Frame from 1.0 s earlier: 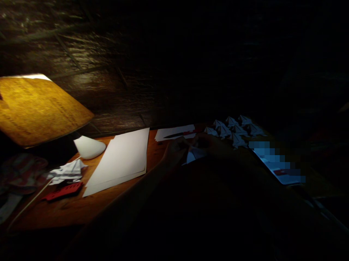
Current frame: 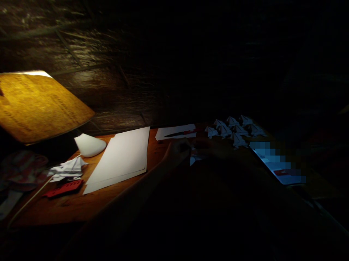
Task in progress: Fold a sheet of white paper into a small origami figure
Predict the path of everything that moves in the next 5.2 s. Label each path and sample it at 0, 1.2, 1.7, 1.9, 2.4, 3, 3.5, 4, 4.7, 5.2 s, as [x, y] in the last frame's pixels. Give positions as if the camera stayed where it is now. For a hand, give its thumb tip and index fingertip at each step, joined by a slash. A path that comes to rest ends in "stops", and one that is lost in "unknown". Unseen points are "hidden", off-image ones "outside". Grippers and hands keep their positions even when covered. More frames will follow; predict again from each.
small folded white origami paper: [195, 156] [191, 151] [191, 151] [191, 151] [191, 150] [191, 149] [191, 140] [190, 138] [191, 140] [191, 141]
left hand: [192, 151]/[192, 149] [192, 143]/[189, 141] [194, 144]/[189, 148] [193, 143]/[189, 148] [194, 143]/[193, 147] [197, 145]/[196, 145] [189, 138]/[188, 140] [191, 141]/[190, 136] [194, 145]/[192, 137] [196, 146]/[196, 139]
right hand: [192, 154]/[192, 149] [192, 152]/[195, 151] [190, 149]/[195, 150] [192, 144]/[195, 149] [194, 143]/[198, 146] [194, 141]/[196, 145] [194, 146]/[198, 130] [197, 144]/[195, 132] [200, 145]/[195, 135] [200, 146]/[195, 139]

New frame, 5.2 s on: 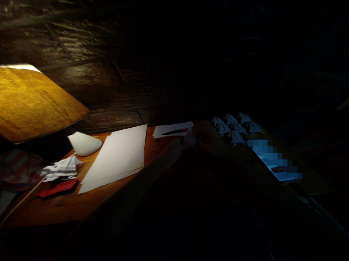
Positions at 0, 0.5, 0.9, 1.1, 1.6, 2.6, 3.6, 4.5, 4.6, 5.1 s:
left hand: [193, 144]/[194, 137] [194, 141]/[195, 137] [194, 141]/[196, 138] [194, 141]/[195, 137] [190, 136]/[193, 135] [191, 140]/[191, 139] [190, 141]/[191, 142] [191, 142]/[191, 141] stops
right hand: [198, 144]/[193, 137] [197, 144]/[192, 136] [199, 143]/[193, 137] [199, 143]/[193, 137] [197, 141]/[194, 137] [195, 140]/[196, 139] [196, 140]/[196, 139] [191, 141]/[195, 142] stops

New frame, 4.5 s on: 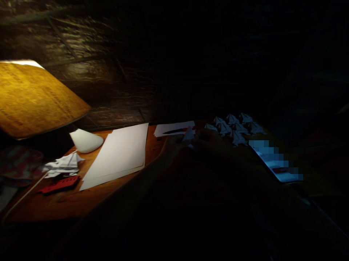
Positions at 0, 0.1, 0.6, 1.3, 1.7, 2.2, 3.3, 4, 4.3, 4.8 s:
small folded white origami paper: [189, 137] [192, 140] [192, 141] [193, 140] [194, 138] [191, 142] [190, 146] stops
left hand: [193, 141]/[192, 140] [194, 142]/[193, 135] [193, 142]/[191, 136] [190, 139]/[189, 143] [192, 138]/[191, 142] [190, 143]/[190, 143] [193, 142]/[189, 147] stops
right hand: [193, 140]/[196, 141] [193, 139]/[195, 142] [193, 140]/[196, 144] [193, 138]/[199, 143] [193, 137]/[199, 141] [191, 143]/[192, 144] [191, 142]/[196, 144] [191, 140]/[201, 147] [191, 141]/[199, 146] [193, 138]/[204, 144]

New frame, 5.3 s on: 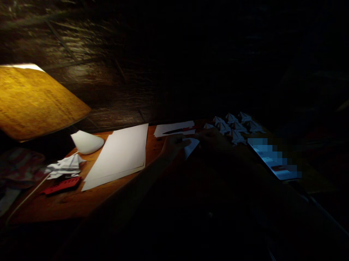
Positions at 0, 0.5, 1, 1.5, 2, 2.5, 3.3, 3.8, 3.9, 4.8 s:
left hand: [191, 141]/[187, 145] [189, 137]/[187, 141] [192, 139]/[190, 142] [195, 143]/[192, 146] [192, 138]/[192, 144] [195, 143]/[191, 152] [196, 140]/[191, 148] stops
right hand: [193, 135]/[198, 144] [190, 139]/[196, 146] [193, 138]/[197, 143] [192, 138]/[196, 144] [192, 137]/[196, 144] [192, 140]/[194, 146] [193, 134]/[197, 140] [196, 131]/[197, 137] [197, 130]/[196, 136] [196, 131]/[193, 135]

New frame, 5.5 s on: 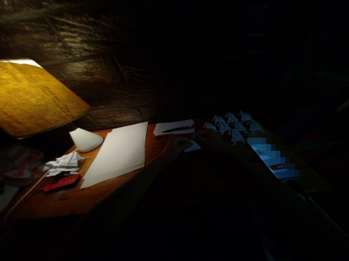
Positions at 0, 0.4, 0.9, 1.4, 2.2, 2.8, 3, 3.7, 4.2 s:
small folded white origami paper: [193, 146] [195, 141] [191, 135] [187, 139] [186, 145] [186, 141] [190, 144] [188, 142] [191, 138]
left hand: [195, 144]/[189, 150] [195, 143]/[190, 149] [190, 137]/[187, 145] [193, 141]/[190, 144] [186, 139]/[183, 143] [185, 132]/[182, 139] [190, 139]/[187, 144] [195, 150]/[193, 136] [195, 143]/[191, 133]
right hand: [192, 137]/[197, 144] [196, 131]/[198, 138] [196, 131]/[202, 138] [191, 138]/[197, 142] [191, 140]/[198, 143] [192, 144]/[194, 145] [195, 140]/[197, 143] [193, 136]/[195, 141] [192, 140]/[196, 142]

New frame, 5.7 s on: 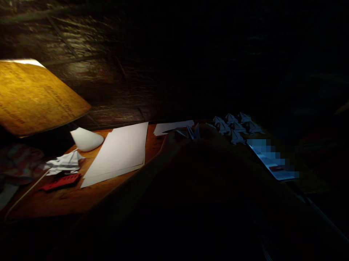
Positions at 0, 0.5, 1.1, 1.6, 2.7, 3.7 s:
small folded white origami paper: [190, 133] [187, 143] [188, 144] [187, 140] [193, 152] [190, 153]
left hand: [191, 140]/[187, 132] [190, 138]/[180, 137] [195, 142]/[190, 137] [189, 135]/[186, 134] [190, 153]/[197, 151] [195, 156]/[193, 150]
right hand: [193, 142]/[192, 131] [194, 141]/[193, 132] [192, 143]/[195, 139] [193, 144]/[191, 141] [199, 145]/[196, 144] [197, 152]/[196, 143]

